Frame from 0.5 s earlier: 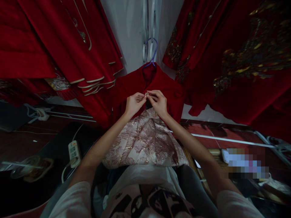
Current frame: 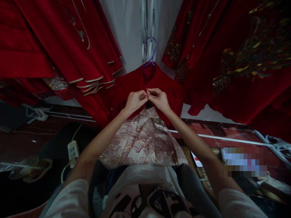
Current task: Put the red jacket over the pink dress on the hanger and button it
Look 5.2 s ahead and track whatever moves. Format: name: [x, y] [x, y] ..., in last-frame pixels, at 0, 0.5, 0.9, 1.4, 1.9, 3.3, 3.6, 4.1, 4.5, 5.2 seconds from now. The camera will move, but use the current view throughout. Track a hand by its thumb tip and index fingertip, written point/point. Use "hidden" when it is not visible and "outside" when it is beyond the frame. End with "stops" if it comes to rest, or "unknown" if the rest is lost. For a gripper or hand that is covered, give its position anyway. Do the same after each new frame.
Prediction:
left hand: [148, 98]/[148, 98] [156, 104]/[152, 103] [164, 104]/[162, 103] [152, 111]/[149, 109] [140, 109]/[140, 108] [135, 103]/[134, 101] [128, 113]/[129, 110] [134, 116]/[130, 110] [132, 110]/[131, 110] [140, 116]/[139, 114]
right hand: [148, 95]/[146, 90] [168, 82]/[168, 78] [165, 82]/[165, 73] [165, 82]/[166, 76] [141, 111]/[143, 106] [138, 101]/[137, 99] [148, 107]/[145, 107] [149, 118]/[150, 111] [150, 111]/[150, 110] [147, 115]/[148, 113]

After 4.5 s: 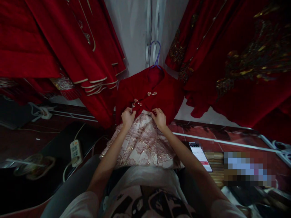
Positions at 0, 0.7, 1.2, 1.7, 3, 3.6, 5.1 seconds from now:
left hand: [135, 111]/[134, 111] [142, 117]/[141, 115] [142, 117]/[141, 115] [142, 118]/[141, 116] [142, 118]/[141, 118] [138, 107]/[140, 106] [155, 95]/[156, 94]
right hand: [152, 113]/[152, 111] [150, 116]/[151, 114] [146, 115]/[145, 115] [145, 115]/[145, 115] [144, 118]/[146, 116] [153, 124]/[152, 121] [160, 118]/[158, 116]

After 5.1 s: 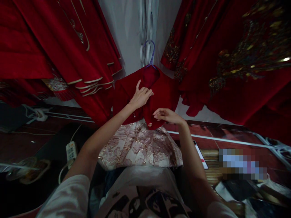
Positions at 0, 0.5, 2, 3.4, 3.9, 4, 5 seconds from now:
red jacket: [147, 96] [147, 91] [149, 102] stops
pink brocade dress: [142, 143] [142, 143] [143, 129] [142, 132] stops
left hand: [150, 95]/[152, 94] [138, 86]/[134, 75] [118, 84]/[118, 85] [146, 98]/[147, 98] stops
right hand: [156, 117]/[154, 115] [146, 86]/[151, 85] [185, 83]/[185, 84] [192, 90]/[190, 89] [185, 81]/[184, 81] [184, 81]/[183, 81] [190, 86]/[189, 85]

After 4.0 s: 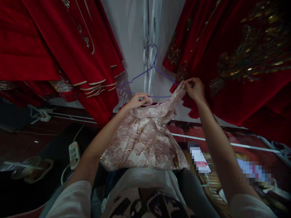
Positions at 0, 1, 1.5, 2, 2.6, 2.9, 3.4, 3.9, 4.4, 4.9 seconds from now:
red jacket: [154, 104] [154, 104] [154, 104] [154, 104] [128, 114] [121, 117] [119, 112] [135, 91] [136, 90] [137, 90]
left hand: [150, 99]/[150, 100] [149, 99]/[150, 100] [131, 88]/[132, 89] [122, 85]/[124, 87] unknown
right hand: [186, 83]/[185, 83] [192, 88]/[192, 87] [179, 79]/[178, 79] [178, 79]/[178, 79] [178, 80]/[177, 81] [178, 80]/[178, 80] [178, 79]/[177, 80] [178, 79]/[179, 83] [158, 93]/[156, 96] [153, 94]/[151, 97]

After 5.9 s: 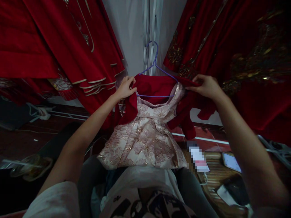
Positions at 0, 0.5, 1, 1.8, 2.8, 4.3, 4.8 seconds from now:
red jacket: [155, 90] [146, 88] [144, 86] [145, 87] [147, 91] [147, 95] [147, 95]
left hand: [135, 88]/[135, 85] [141, 92]/[141, 89] [141, 93]/[142, 88] [140, 99]/[138, 97] [142, 100]/[142, 98] [157, 118]/[157, 112] [143, 104]/[145, 106]
right hand: [187, 87]/[194, 84] [147, 91]/[151, 88] [141, 90]/[145, 86] [140, 94]/[141, 91] [143, 94]/[143, 92] [160, 103]/[161, 98] [147, 110]/[150, 104]

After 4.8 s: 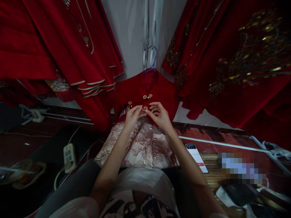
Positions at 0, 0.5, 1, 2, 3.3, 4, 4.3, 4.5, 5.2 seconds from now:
left hand: [142, 106]/[144, 108] [133, 108]/[130, 104] [132, 108]/[133, 104] [132, 106]/[132, 104] [152, 125]/[150, 116] [148, 119]/[144, 117] [139, 116]/[139, 118] [136, 118]/[137, 117] [133, 118]/[133, 117]
right hand: [146, 112]/[149, 106] [140, 109]/[141, 106] [136, 106]/[136, 104] [136, 104]/[136, 103] [154, 115]/[153, 116] [151, 112]/[151, 110] [141, 123]/[144, 118] [142, 124]/[143, 120] [140, 118]/[142, 116]

